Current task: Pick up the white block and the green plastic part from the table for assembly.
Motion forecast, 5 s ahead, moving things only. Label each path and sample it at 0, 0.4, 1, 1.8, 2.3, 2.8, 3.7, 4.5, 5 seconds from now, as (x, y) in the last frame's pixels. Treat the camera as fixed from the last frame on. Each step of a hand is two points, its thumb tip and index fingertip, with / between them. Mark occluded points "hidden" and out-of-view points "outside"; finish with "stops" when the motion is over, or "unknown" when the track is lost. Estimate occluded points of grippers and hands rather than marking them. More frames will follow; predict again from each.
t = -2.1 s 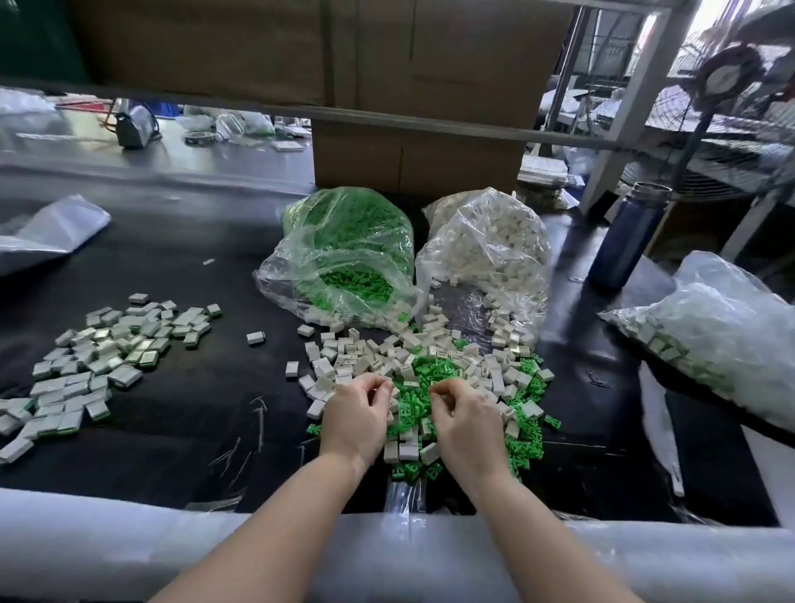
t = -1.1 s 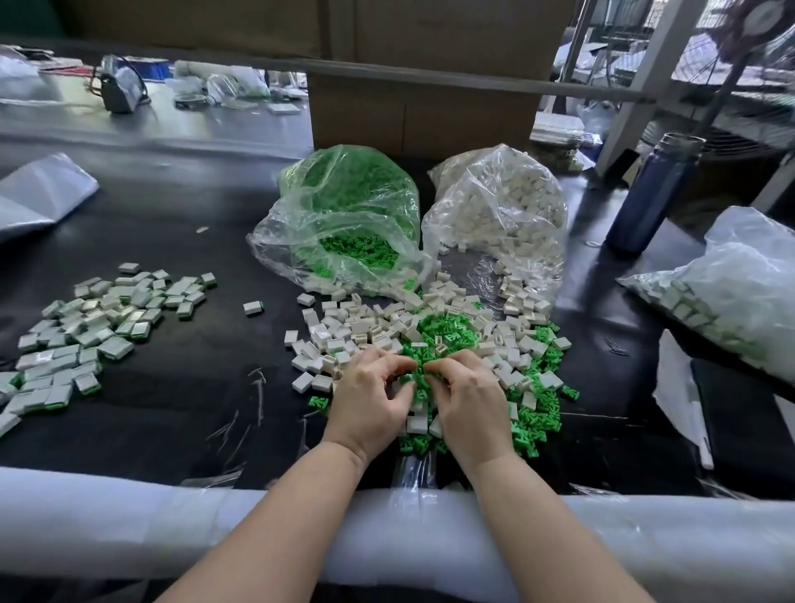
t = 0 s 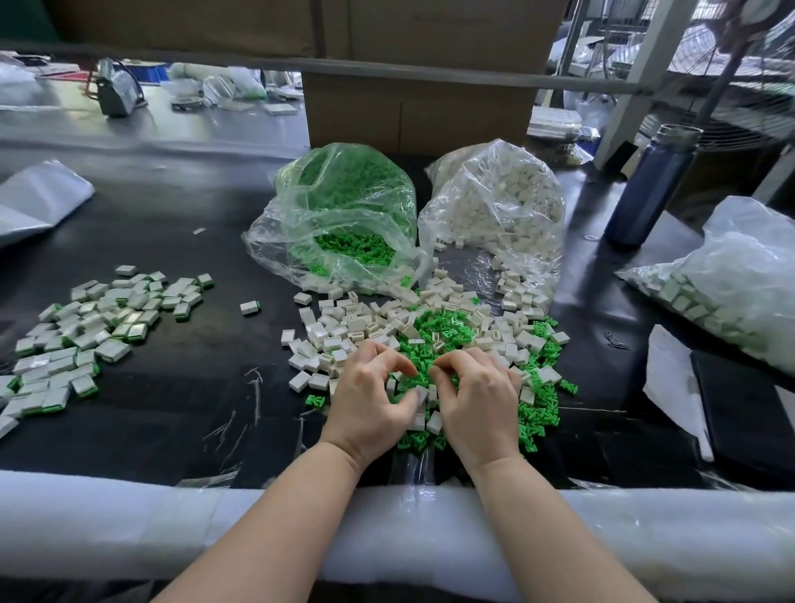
white rectangular block: (419, 395) (418, 386) (417, 378) (416, 370) (415, 372) (418, 376) hidden (421, 373) (423, 382)
left hand: (415, 384)/(416, 373) (429, 378)/(420, 358) (422, 370)/(411, 355) (423, 374)/(425, 361) (419, 372)/(424, 365) (420, 375)/(427, 364) (422, 385)/(428, 374) (421, 368)/(428, 366) (419, 375)/(423, 367)
right hand: (432, 365)/(433, 367) (437, 359)/(436, 362) (440, 362)/(438, 362) (436, 364)/(429, 356) (430, 368)/(424, 362) (432, 368)/(423, 359) (426, 381)/(422, 377) (429, 365)/(428, 367) (427, 371)/(427, 382)

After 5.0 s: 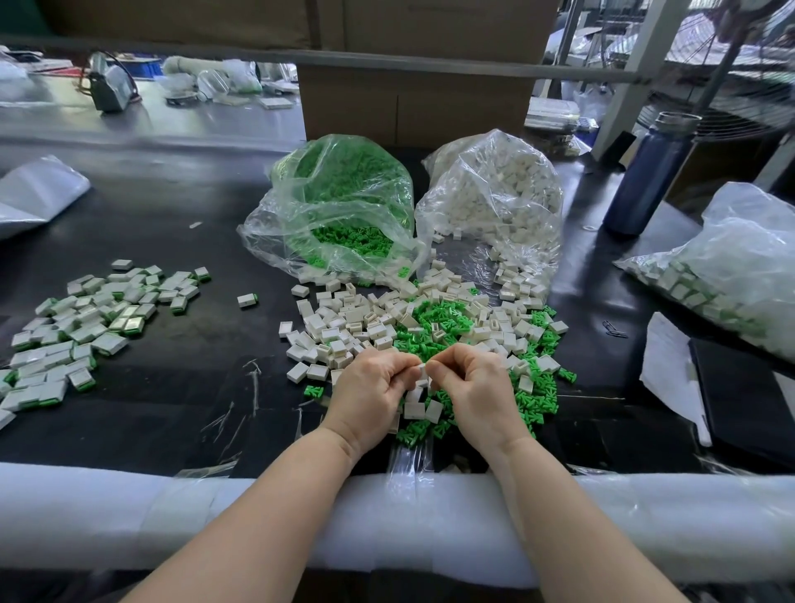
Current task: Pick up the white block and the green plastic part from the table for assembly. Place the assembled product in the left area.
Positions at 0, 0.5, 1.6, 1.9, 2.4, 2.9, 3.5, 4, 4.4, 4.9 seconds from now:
left hand: (417, 364)/(421, 356) (422, 361)/(431, 347) (424, 367)/(434, 355) (427, 369)/(436, 360) (430, 372)/(436, 365) (429, 374)/(438, 366) (430, 371)/(438, 365) (433, 375)/(439, 368) (428, 362)/(432, 357) (421, 359)/(423, 353)
right hand: (425, 361)/(425, 372) (427, 357)/(423, 355) (412, 357)/(406, 351) (415, 359)/(408, 351) (416, 363)/(409, 354) (416, 364)/(410, 357) (415, 362)/(410, 357) (417, 366)/(412, 360) (416, 351)/(410, 343) (424, 355)/(423, 357)

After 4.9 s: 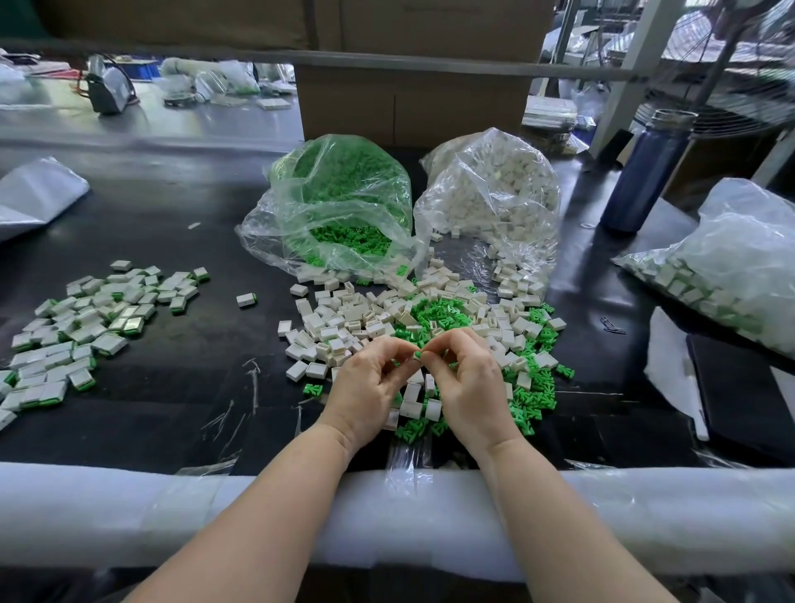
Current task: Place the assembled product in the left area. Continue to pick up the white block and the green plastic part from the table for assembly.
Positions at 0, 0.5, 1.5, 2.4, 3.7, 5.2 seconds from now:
white rectangular block: (411, 357) (381, 332) hidden hidden (324, 342) (324, 342)
small green plastic insert: (417, 354) (382, 325) hidden hidden (336, 339) (336, 339)
left hand: (419, 357)/(422, 351) (388, 329)/(391, 326) (329, 342)/(330, 317) (346, 345)/(346, 329) (411, 360)/(411, 337) (419, 372)/(418, 354)
right hand: (422, 352)/(421, 355) (377, 403)/(379, 388) (390, 378)/(395, 380) (441, 352)/(430, 346) (435, 352)/(428, 349) (424, 355)/(429, 357)

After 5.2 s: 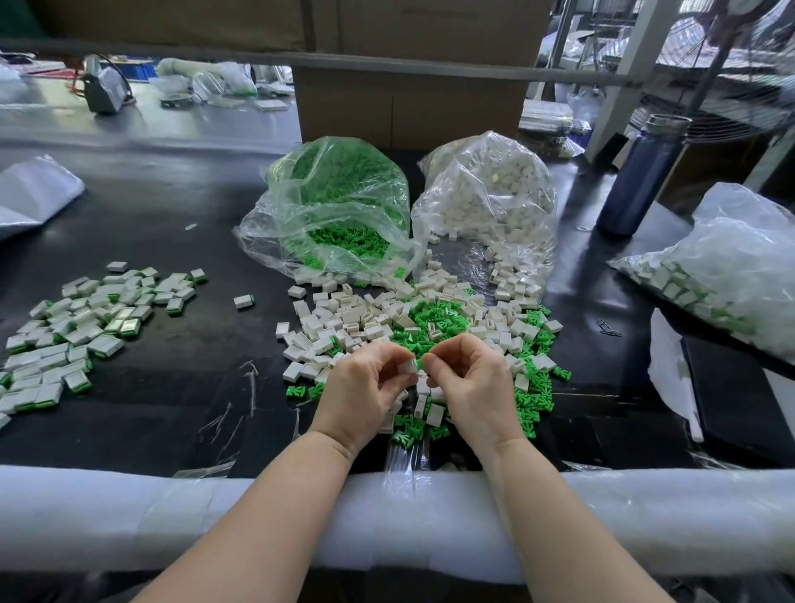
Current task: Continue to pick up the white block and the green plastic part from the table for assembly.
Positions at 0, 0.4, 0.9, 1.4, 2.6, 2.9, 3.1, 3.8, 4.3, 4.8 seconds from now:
right hand: (422, 357)/(427, 359) (421, 358)/(427, 359) (420, 361)/(425, 366) (423, 356)/(428, 359) (422, 359)/(427, 364) (425, 356)/(430, 356) (423, 358)/(427, 353) (418, 364)/(423, 364) (422, 368)/(424, 366) (424, 377)/(430, 371)

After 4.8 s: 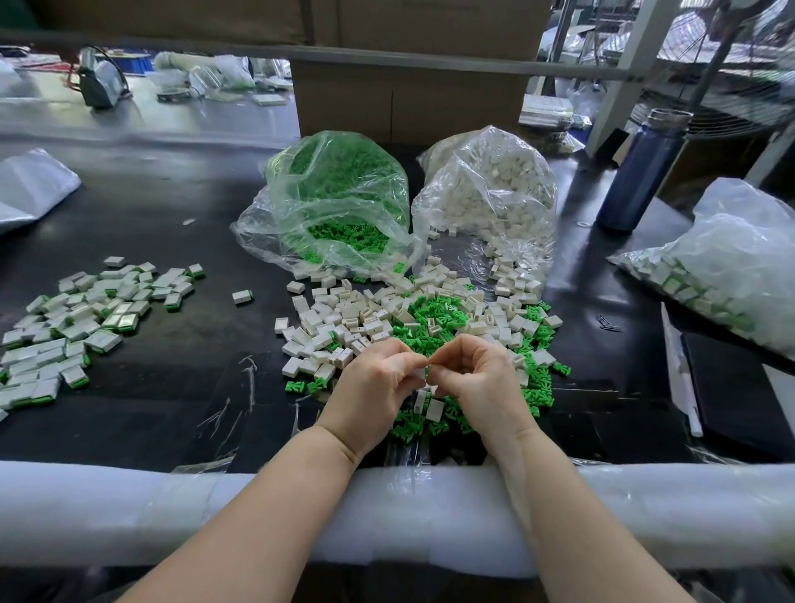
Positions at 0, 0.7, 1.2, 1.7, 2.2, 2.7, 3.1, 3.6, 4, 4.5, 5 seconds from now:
white rectangular block: (419, 372) (417, 364) (410, 369) (411, 365) (409, 359) (411, 364) (410, 356) (413, 364) (411, 359) (411, 357) (411, 364)
small green plastic insert: (427, 370) (421, 366) (417, 363) (417, 360) (416, 358) (419, 364) (417, 356) hidden hidden hidden hidden
left hand: (418, 374)/(426, 352) (420, 360)/(424, 343) (407, 357)/(416, 353) (422, 373)/(417, 354) (408, 353)/(414, 355) (414, 361)/(415, 360) (411, 351)/(418, 355) (412, 362)/(415, 356) stops
right hand: (424, 372)/(430, 367) (421, 356)/(425, 358) (417, 354)/(419, 364) (424, 352)/(419, 350) (418, 351)/(418, 361) (419, 358)/(422, 369) (418, 348)/(417, 354) (416, 358)/(421, 372) (415, 353)/(416, 360) (420, 354)/(418, 351) (417, 357)/(417, 366)

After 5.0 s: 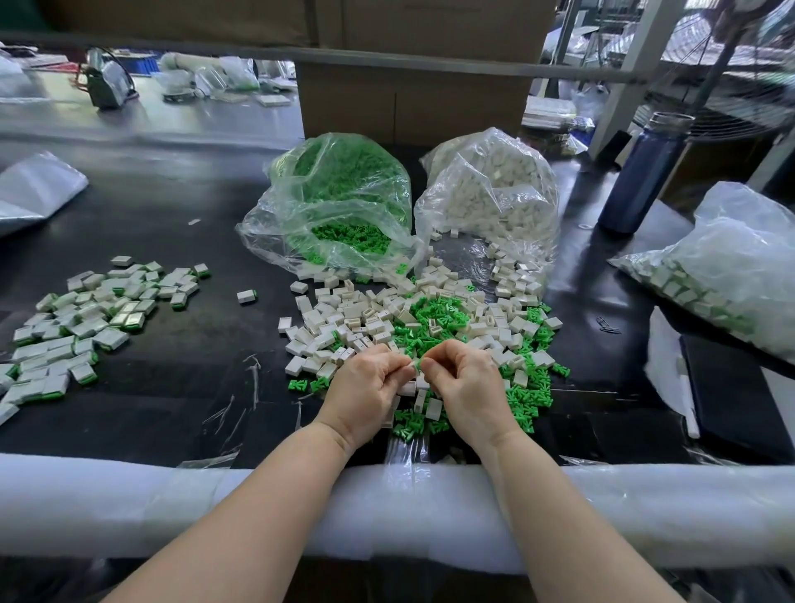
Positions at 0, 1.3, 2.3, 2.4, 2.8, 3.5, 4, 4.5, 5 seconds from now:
left hand: (412, 360)/(414, 358) (413, 358)/(413, 352) (414, 358)/(416, 350) (417, 357)/(417, 346) (418, 358)/(417, 345) (415, 367)/(417, 358) (418, 364)/(419, 354) (419, 360)/(425, 351) (424, 369)/(433, 358)
right hand: (418, 357)/(418, 366) (419, 354)/(419, 361) (419, 357)/(420, 365) (420, 352)/(421, 359) (419, 354)/(415, 343) (416, 358)/(416, 366) (417, 357)/(414, 362) (416, 343)/(407, 349) (407, 359)/(402, 353)

